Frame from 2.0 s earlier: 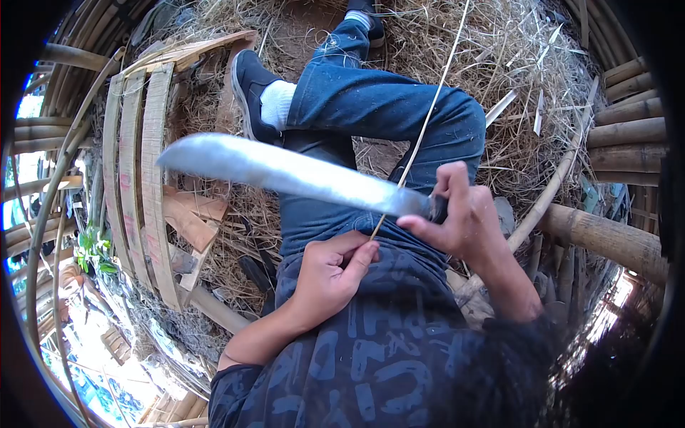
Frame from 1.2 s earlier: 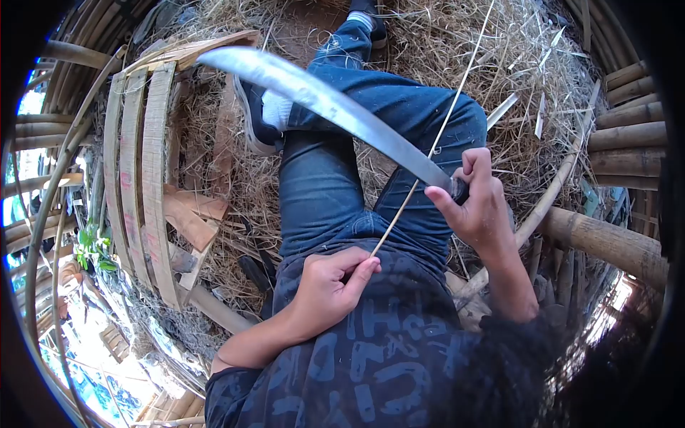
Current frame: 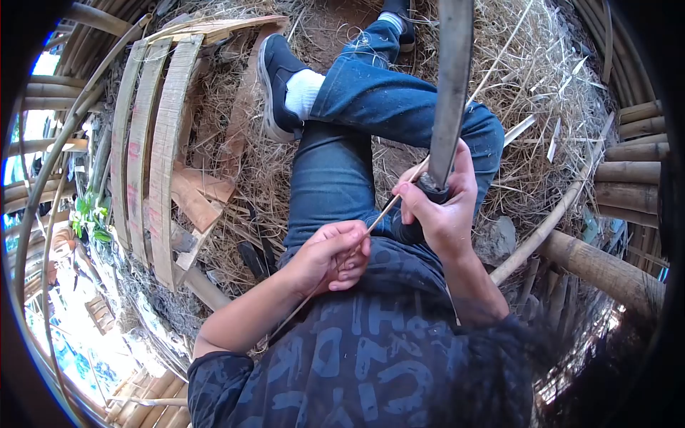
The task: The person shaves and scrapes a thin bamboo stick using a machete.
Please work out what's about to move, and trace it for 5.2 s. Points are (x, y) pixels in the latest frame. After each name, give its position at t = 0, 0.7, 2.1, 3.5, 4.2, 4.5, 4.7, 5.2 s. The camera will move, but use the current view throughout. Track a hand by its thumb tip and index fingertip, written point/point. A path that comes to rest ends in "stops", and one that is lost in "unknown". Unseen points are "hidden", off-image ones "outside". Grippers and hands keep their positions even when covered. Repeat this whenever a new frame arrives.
machete with black handle: (452, 96) (463, 102) (309, 167) (301, 200) (307, 189) (332, 146) (327, 164) (380, 103)
thin bamboo stick: (420, 168) (429, 174) (450, 180) (439, 178) (446, 182) (441, 171) (441, 170) (441, 165)
left hand: (358, 225)/(361, 252) (371, 231)/(368, 249) (382, 250)/(381, 266) (379, 252)/(375, 263) (385, 255)/(377, 265) (382, 255)/(377, 265) (382, 259)/(375, 267) (377, 257)/(370, 263)
right hand: (399, 187)/(434, 130) (425, 206)/(472, 143) (408, 245)/(459, 196) (391, 264)/(436, 209) (395, 261)/(434, 212) (409, 235)/(450, 195) (411, 235)/(452, 194) (431, 196)/(466, 176)

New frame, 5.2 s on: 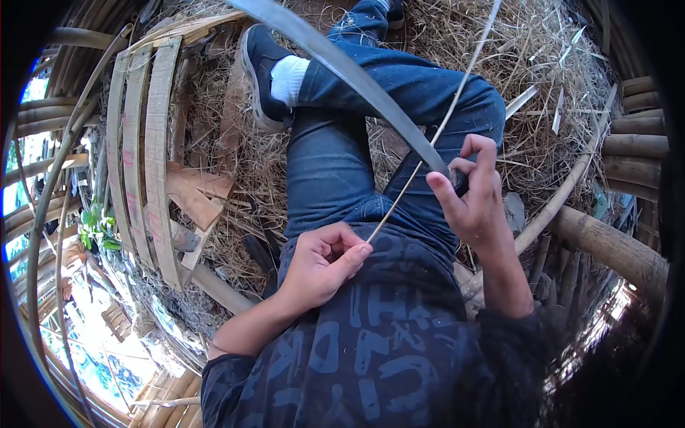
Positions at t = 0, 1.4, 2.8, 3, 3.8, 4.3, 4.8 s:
machete with black handle: (359, 80) (310, 124) (272, 165) (276, 150) (364, 85) (356, 88) (320, 118)
left hand: (370, 246)/(363, 253) (367, 239)/(360, 243) (367, 233)/(366, 240) (377, 233)/(377, 237) (366, 242)/(365, 245) (364, 247)/(362, 246) (361, 246)/(360, 243)
right hand: (424, 177)/(462, 152) (397, 205)/(440, 166) (378, 233)/(420, 176) (383, 238)/(422, 181) (417, 177)/(451, 149) (412, 184)/(445, 153) (407, 201)/(443, 167)

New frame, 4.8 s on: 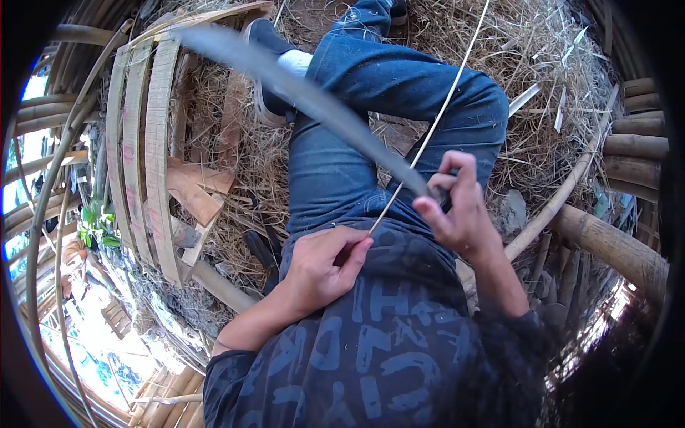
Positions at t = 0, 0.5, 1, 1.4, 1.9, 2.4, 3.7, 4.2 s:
machete with black handle: (326, 111) (285, 167) (303, 137) (340, 103) (326, 130) (341, 90) (506, 78) (508, 81)
thin bamboo stick: (430, 133) (419, 132) (415, 124) (427, 123) (423, 123) (448, 122) (450, 151) (452, 152)
left hand: (367, 241)/(366, 239) (359, 246)/(356, 242) (351, 251)/(347, 247) (360, 244)/(358, 239) (371, 226)/(370, 223) (385, 232)/(385, 230) (384, 243)/(383, 242) (384, 243)/(383, 241)
right hand: (413, 196)/(449, 163) (399, 221)/(436, 177) (407, 197)/(445, 156) (427, 169)/(462, 135) (421, 192)/(455, 154) (408, 198)/(440, 137) (438, 177)/(464, 143) (440, 174)/(462, 141)

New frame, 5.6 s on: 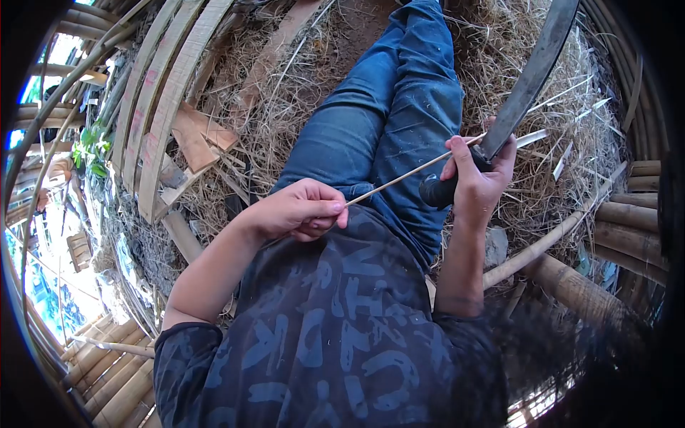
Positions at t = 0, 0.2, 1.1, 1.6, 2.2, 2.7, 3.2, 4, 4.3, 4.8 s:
machete with black handle: (530, 83) (527, 84) (308, 123) (319, 115) (359, 87) (356, 93) (339, 99) (299, 151) (331, 91) (328, 98)
thin bamboo stick: (441, 157) (433, 145) (432, 128) (435, 134) (442, 136) (435, 137) (423, 125) (420, 141) stops
left hand: (342, 205)/(339, 227) (352, 202)/(351, 221) (363, 193)/(369, 203) (365, 199)/(369, 212) (350, 219)/(353, 231) (342, 215)/(346, 228) (347, 206)/(352, 210) (360, 199)/(366, 216) (361, 200)/(362, 223) (358, 198)/(354, 226)
right hand: (458, 138)/(488, 121) (457, 140)/(489, 125) (387, 197)/(438, 150) (395, 194)/(439, 155) (428, 169)/(470, 141) (422, 175)/(463, 147) (399, 184)/(439, 154) (375, 209)/(416, 170) (397, 179)/(437, 152) (395, 183)/(438, 155)

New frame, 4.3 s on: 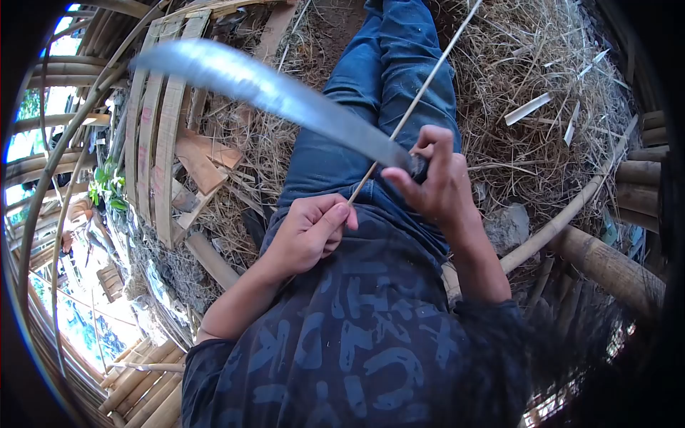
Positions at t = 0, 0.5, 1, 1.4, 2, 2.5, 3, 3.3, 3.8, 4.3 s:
machete with black handle: (294, 102) (292, 110) (388, 57) (345, 72) (460, 41) (479, 46) (273, 126) (275, 129) (295, 110) (294, 115)
thin bamboo stick: (396, 132) (394, 136) (390, 142) (403, 138) (401, 149) (397, 154) (377, 138) (373, 146) (377, 152) (358, 160)
left hand: (345, 204)/(350, 227) (341, 203)/(343, 230) (330, 215)/(331, 238) (366, 182)/(370, 207) (298, 237)/(303, 233) (317, 222)/(306, 236) (326, 212)/(320, 223) (327, 217)/(324, 232) (333, 217)/(327, 239) (320, 210)/(314, 235)
right hand: (378, 177)/(418, 140) (378, 182)/(420, 144) (422, 135)/(456, 118) (375, 156)/(417, 106) (418, 129)/(435, 100) (447, 132)/(468, 105) (356, 196)/(397, 153) (358, 187)/(395, 146) (360, 186)/(397, 150) (362, 174)/(398, 139)

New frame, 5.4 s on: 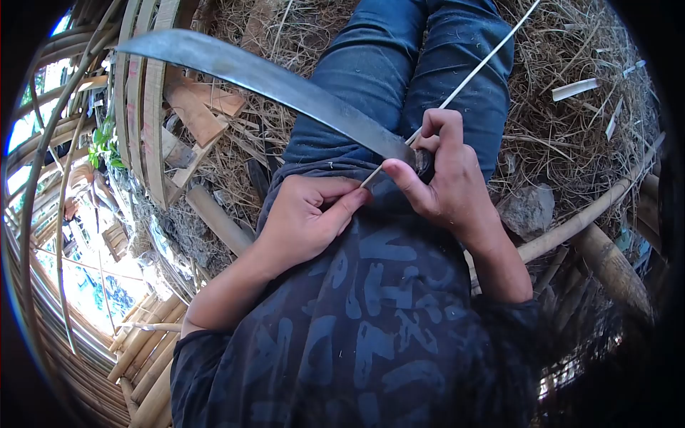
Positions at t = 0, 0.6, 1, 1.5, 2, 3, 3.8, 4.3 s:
machete with black handle: (294, 92) (331, 62) (314, 78) (309, 95) (305, 106) (347, 67) (378, 60) (424, 53)
thin bamboo stick: (415, 135) (405, 144) (396, 144) (412, 137) (402, 136) (399, 135) (413, 137) (402, 135)
left hand: (363, 193)/(370, 201) (354, 192)/(355, 215) (351, 195)/(356, 216) (354, 198)/(360, 217) (350, 193)/(352, 215) (352, 193)/(353, 213) (354, 198)/(360, 214) (349, 183)/(359, 207)
right hand: (387, 161)/(426, 122) (399, 152)/(440, 117) (400, 152)/(440, 121) (395, 165)/(434, 132) (392, 163)/(430, 133) (407, 141)/(445, 121) (436, 125)/(471, 114) (454, 106)/(482, 101)

